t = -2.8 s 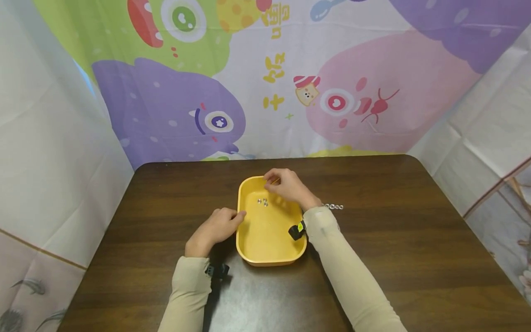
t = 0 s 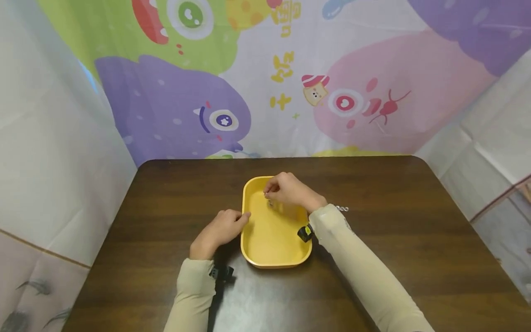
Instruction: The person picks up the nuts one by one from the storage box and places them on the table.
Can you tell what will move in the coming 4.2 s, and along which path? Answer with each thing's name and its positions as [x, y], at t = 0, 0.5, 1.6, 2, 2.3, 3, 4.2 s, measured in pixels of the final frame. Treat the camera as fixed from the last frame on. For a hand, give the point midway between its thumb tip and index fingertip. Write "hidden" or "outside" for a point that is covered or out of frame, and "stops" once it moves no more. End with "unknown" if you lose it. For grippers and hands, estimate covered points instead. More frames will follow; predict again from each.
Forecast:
small silver hex nut: [266, 194] [278, 186] [333, 188] [345, 194] [349, 197] [351, 207] [351, 208]
right hand: [263, 194] [274, 185] [327, 188] [338, 192] [342, 195] [345, 205] [344, 207]

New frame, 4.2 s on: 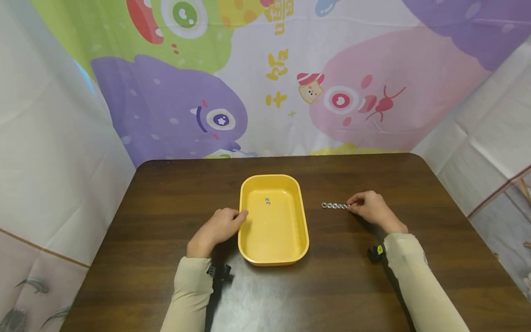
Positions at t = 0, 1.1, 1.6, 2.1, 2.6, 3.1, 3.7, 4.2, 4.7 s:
right hand: [341, 204] [342, 203] [350, 185] [344, 173] [316, 165] [296, 167] [279, 169] [271, 175] [267, 179]

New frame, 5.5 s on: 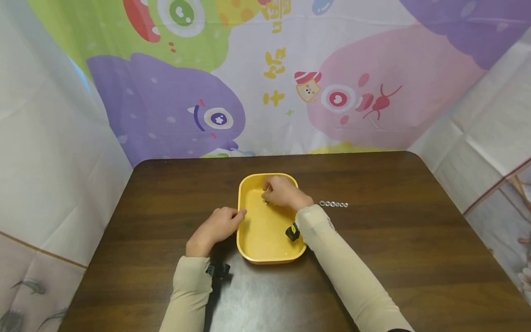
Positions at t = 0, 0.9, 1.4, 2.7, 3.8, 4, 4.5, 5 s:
small silver hex nut: [266, 202] hidden hidden [278, 188] [323, 189] [327, 188] [333, 190] [337, 193]
right hand: [261, 191] [265, 200] [263, 201] [276, 186] [319, 188] [322, 188] [328, 189] [332, 193]

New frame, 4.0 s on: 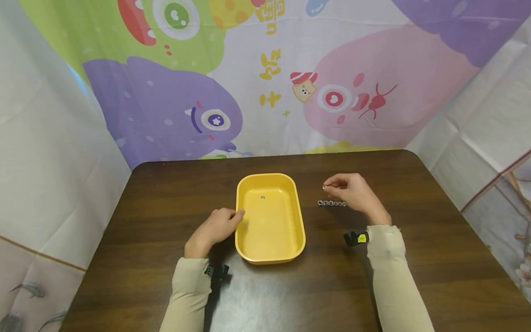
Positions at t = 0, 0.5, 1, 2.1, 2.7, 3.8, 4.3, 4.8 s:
small silver hex nut: [324, 187] [330, 189] [334, 192] [342, 200] [348, 203] stops
right hand: [320, 188] [325, 189] [329, 193] [337, 199] [342, 200] stops

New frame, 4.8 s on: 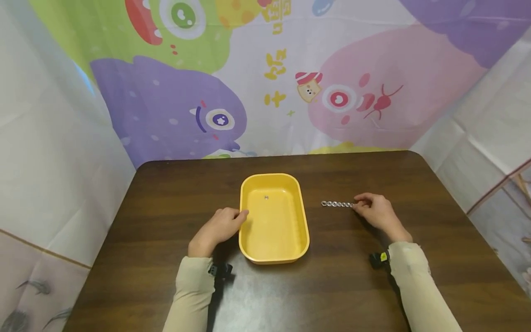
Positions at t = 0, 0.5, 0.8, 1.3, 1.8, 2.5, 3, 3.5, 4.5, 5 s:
right hand: [346, 201] [342, 198] [330, 199] [308, 200] [288, 201] [268, 191] [257, 182] [256, 178] [260, 190] [262, 194]

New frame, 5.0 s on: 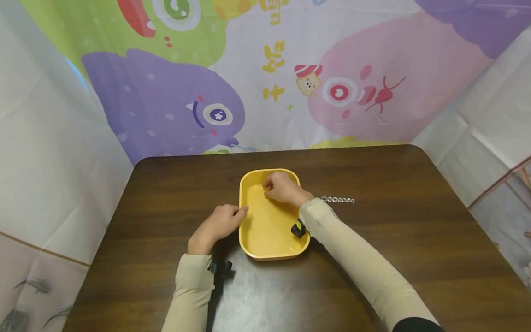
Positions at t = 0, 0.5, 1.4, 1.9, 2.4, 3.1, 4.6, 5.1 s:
small silver hex nut: hidden hidden [262, 195] [261, 193] [262, 191] [265, 187] [279, 186] [284, 186]
right hand: [261, 190] [262, 193] [260, 194] [259, 194] [259, 192] [261, 189] [275, 187] [280, 186]

